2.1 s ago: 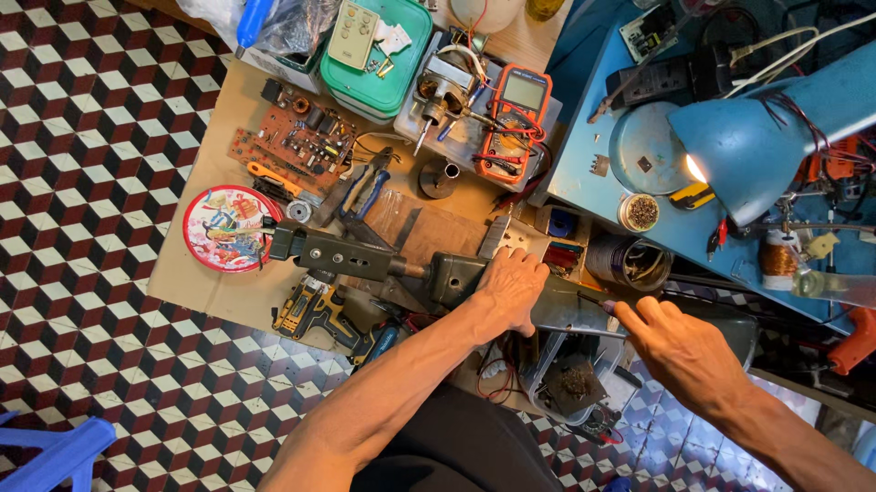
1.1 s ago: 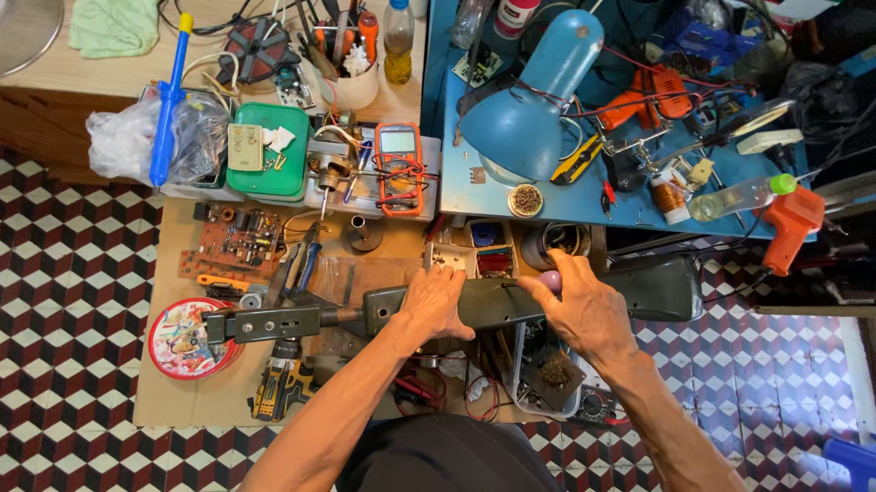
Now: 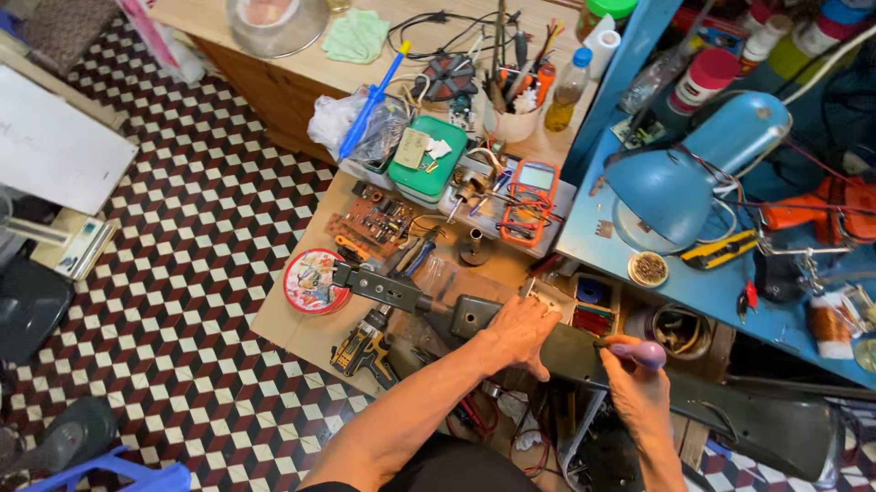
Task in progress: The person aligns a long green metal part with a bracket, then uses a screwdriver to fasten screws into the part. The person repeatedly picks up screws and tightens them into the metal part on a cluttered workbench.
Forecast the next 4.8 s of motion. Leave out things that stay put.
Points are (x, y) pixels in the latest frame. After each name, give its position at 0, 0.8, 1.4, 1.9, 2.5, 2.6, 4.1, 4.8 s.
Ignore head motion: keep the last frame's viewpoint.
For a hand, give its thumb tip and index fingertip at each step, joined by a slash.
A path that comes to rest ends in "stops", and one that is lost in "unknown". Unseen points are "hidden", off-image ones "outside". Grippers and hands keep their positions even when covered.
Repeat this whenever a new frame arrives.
black knob with threaded bolt: hidden hidden hidden hidden hidden hidden (479, 356) (564, 335)
left hand: (542, 380)/(551, 323) (548, 378)/(560, 317) (552, 375)/(560, 308) (400, 226)/(402, 229) (411, 236)/(416, 232) (410, 235)/(413, 231) (458, 337)/(469, 353) (344, 331)/(352, 339)
right hand: (602, 349)/(608, 340) (605, 337)/(616, 351) (600, 341)/(609, 344) (607, 388)/(649, 379) outside/(600, 491) (567, 484)/(597, 478) (471, 373)/(486, 333) (556, 341)/(572, 333)

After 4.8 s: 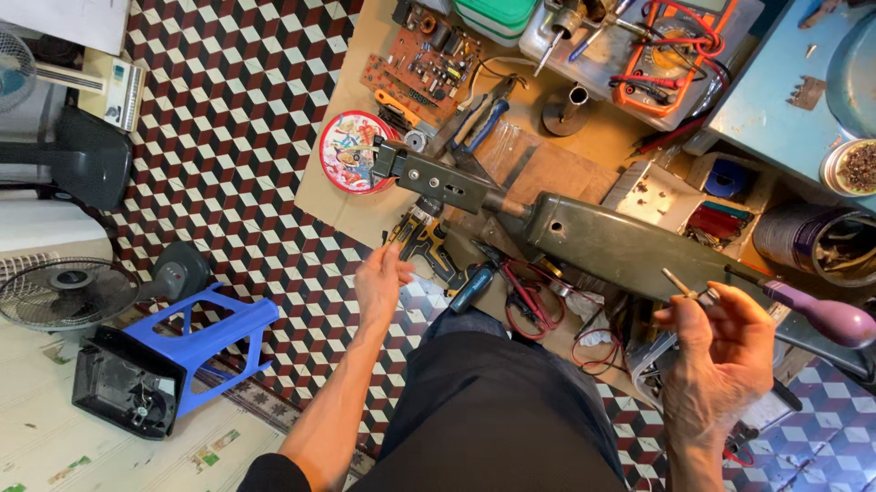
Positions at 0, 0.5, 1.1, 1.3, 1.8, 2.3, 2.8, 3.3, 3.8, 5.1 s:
black knob with threaded bolt: (701, 297) (611, 249) (582, 239) (569, 237) (552, 235) (556, 243) (547, 239) (563, 248) (557, 248) (551, 241)
long dark green fan stand with bracket: (660, 262) (660, 262) (687, 285) (685, 280) stops
left hand: (392, 245)/(403, 250) (519, 264)/(506, 219) (532, 260)/(563, 195) (530, 257)/(564, 193) (537, 253)/(561, 200) (536, 232)/(560, 203) (533, 258)/(568, 202) (534, 256)/(564, 203) stops
right hand: (686, 306)/(712, 293) (594, 265)/(623, 230) (563, 251)/(593, 219) (556, 249)/(582, 217) (542, 239)/(573, 215) (539, 230)/(574, 230) (541, 256)/(565, 222) (536, 243)/(590, 236) (538, 244)/(575, 235) (532, 252)/(574, 222)

